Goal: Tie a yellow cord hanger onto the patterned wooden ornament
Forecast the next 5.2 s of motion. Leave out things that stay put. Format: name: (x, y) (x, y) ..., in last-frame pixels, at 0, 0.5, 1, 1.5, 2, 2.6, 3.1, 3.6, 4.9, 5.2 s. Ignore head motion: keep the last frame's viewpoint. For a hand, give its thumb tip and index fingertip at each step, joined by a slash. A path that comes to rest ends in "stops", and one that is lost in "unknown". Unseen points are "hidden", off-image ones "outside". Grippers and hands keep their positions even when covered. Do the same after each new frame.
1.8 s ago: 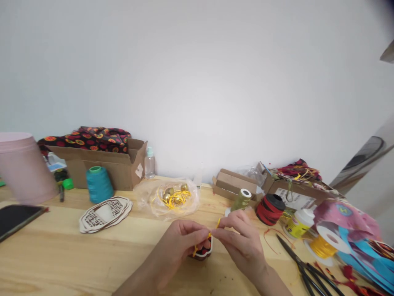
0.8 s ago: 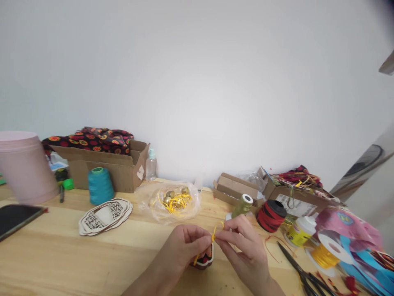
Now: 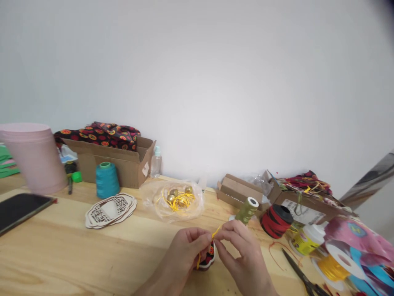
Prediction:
yellow cord: (214, 235) (213, 235) (216, 236) (214, 236) (214, 239) (215, 239) (216, 242) (218, 249) (218, 255) (218, 249)
patterned wooden ornament: (206, 258) (211, 262) (209, 260) (207, 260) (209, 263) (209, 263) (207, 260) (208, 268) (211, 281) (209, 276)
left hand: (213, 233)/(210, 249) (211, 232)/(207, 248) (216, 234)/(212, 252) (214, 234)/(208, 252) (214, 238)/(210, 252) (215, 237)/(208, 255) (216, 236)/(215, 252) (218, 248)/(216, 263) (217, 254)/(214, 264) (216, 247)/(212, 260)
right hand: (220, 240)/(215, 242) (221, 238)/(216, 238) (223, 240)/(219, 242) (220, 239)/(216, 244) (220, 242)/(217, 242) (226, 242)/(224, 234) (222, 242)/(215, 240) (222, 248)/(216, 250) (220, 256)/(216, 256) (218, 250)/(217, 250)

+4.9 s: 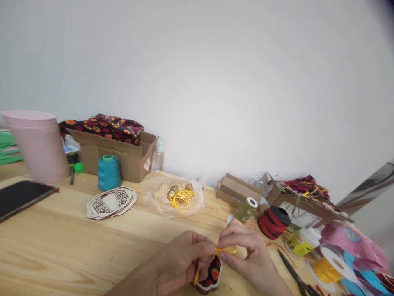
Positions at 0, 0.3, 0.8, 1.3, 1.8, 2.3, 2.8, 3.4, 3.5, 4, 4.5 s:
yellow cord: (217, 251) (217, 246) (220, 240) (219, 243) (219, 242) (215, 240) (216, 241) (215, 238) stops
patterned wooden ornament: (209, 275) (208, 270) (210, 262) (210, 265) (207, 262) (206, 261) (204, 260) (205, 258) stops
left hand: (217, 250)/(213, 259) (216, 243)/(212, 255) (219, 245)/(218, 254) (219, 246)/(220, 253) (217, 243)/(216, 252) (214, 239)/(212, 249) (216, 243)/(215, 249) (216, 240)/(216, 246) (216, 240)/(215, 246) (215, 239)/(216, 244) (216, 237)/(216, 241)
right hand: (220, 252)/(215, 252) (217, 246)/(216, 246) (219, 241)/(220, 244) (220, 246)/(219, 245) (221, 242)/(218, 245) (223, 244)/(217, 241) (222, 242)/(218, 243) (219, 234)/(219, 245) (219, 234)/(218, 243) (219, 239)/(217, 239) (221, 237)/(217, 239)

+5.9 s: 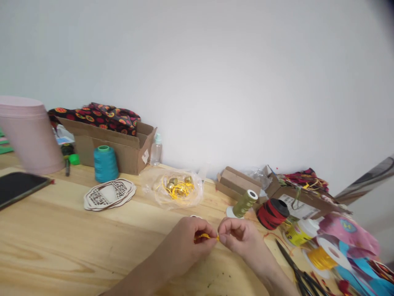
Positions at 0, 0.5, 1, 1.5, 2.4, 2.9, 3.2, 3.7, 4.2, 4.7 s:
yellow cord: (209, 237) (212, 232) (208, 230) (205, 228) (204, 229) (205, 230) (207, 226) (216, 229) (215, 227) (217, 230)
patterned wooden ornament: (199, 237) (201, 236) (199, 233) (203, 239) (205, 247) (199, 235) (198, 233) (200, 234) (199, 232) (201, 235)
left hand: (215, 240)/(216, 246) (216, 235)/(215, 245) (214, 231)/(217, 239) (214, 230)/(214, 235) (216, 233)/(214, 238) (212, 233)/(212, 240) (213, 227)/(214, 233) (213, 231)/(215, 237) stops
right hand: (219, 237)/(222, 240) (218, 231)/(221, 236) (217, 229)/(220, 233) (220, 230)/(221, 235) (220, 234)/(220, 238) (222, 233)/(220, 239) (223, 233)/(218, 234) (224, 232)/(223, 235) (225, 232)/(222, 234) (226, 228)/(225, 237)

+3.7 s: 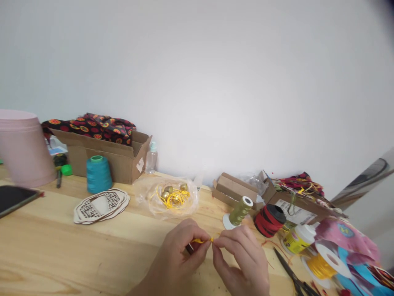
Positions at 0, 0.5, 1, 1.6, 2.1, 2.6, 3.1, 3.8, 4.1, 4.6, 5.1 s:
yellow cord: (209, 240) (208, 238) (211, 242) (210, 242) (210, 242) (203, 247) (213, 247) (213, 247) (214, 243) (213, 241) (213, 245)
patterned wooden ornament: (193, 246) (192, 245) (194, 247) (194, 247) (195, 249) (197, 252) (199, 252) (201, 257) (202, 258) (199, 251) (201, 253)
left hand: (206, 243)/(208, 249) (207, 241)/(208, 249) (207, 243)/(208, 251) (207, 244)/(209, 250) (209, 244)/(209, 251) (211, 250)/(212, 256) (213, 248)/(211, 254) (213, 247)/(212, 252) (213, 242)/(212, 248) (210, 242)/(212, 246) (210, 242)/(210, 251)

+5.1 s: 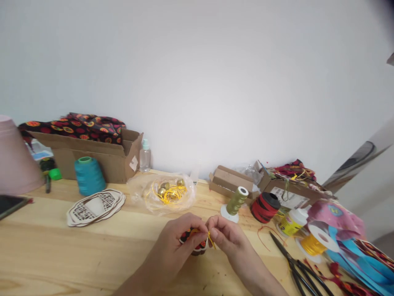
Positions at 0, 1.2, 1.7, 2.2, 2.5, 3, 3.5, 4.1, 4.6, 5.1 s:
yellow cord: (209, 235) (208, 237) (208, 233) (207, 236) (210, 239) (205, 228) (208, 230) stops
left hand: (205, 232)/(206, 241) (204, 233)/(206, 242) (204, 229)/(206, 237) (203, 232)/(204, 242) (203, 234)/(204, 245) (206, 229)/(206, 235) (207, 225)/(205, 245) (207, 227)/(206, 245) (208, 230)/(209, 246) (208, 231)/(211, 248)
right hand: (212, 228)/(212, 237) (214, 234)/(208, 240) (212, 229)/(212, 239) (211, 233)/(209, 243) (211, 234)/(208, 243) (214, 231)/(212, 237) (213, 232)/(207, 233) (213, 229)/(211, 236) (224, 218)/(217, 222) (215, 224)/(215, 236)

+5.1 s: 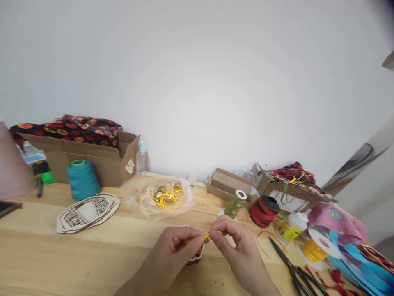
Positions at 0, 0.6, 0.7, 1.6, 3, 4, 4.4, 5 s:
yellow cord: (206, 237) (205, 233) (204, 231) (207, 231) (202, 235) (199, 240) (202, 236) (205, 240)
patterned wooden ornament: (196, 255) (197, 253) (196, 250) (199, 255) (194, 259) (194, 270) stops
left hand: (204, 238)/(207, 256) (205, 233)/(202, 259) (204, 230)/(199, 257) (204, 233)/(201, 257) (198, 225)/(206, 250) (197, 226)/(207, 242) (201, 236)/(205, 249) (203, 239)/(204, 255)

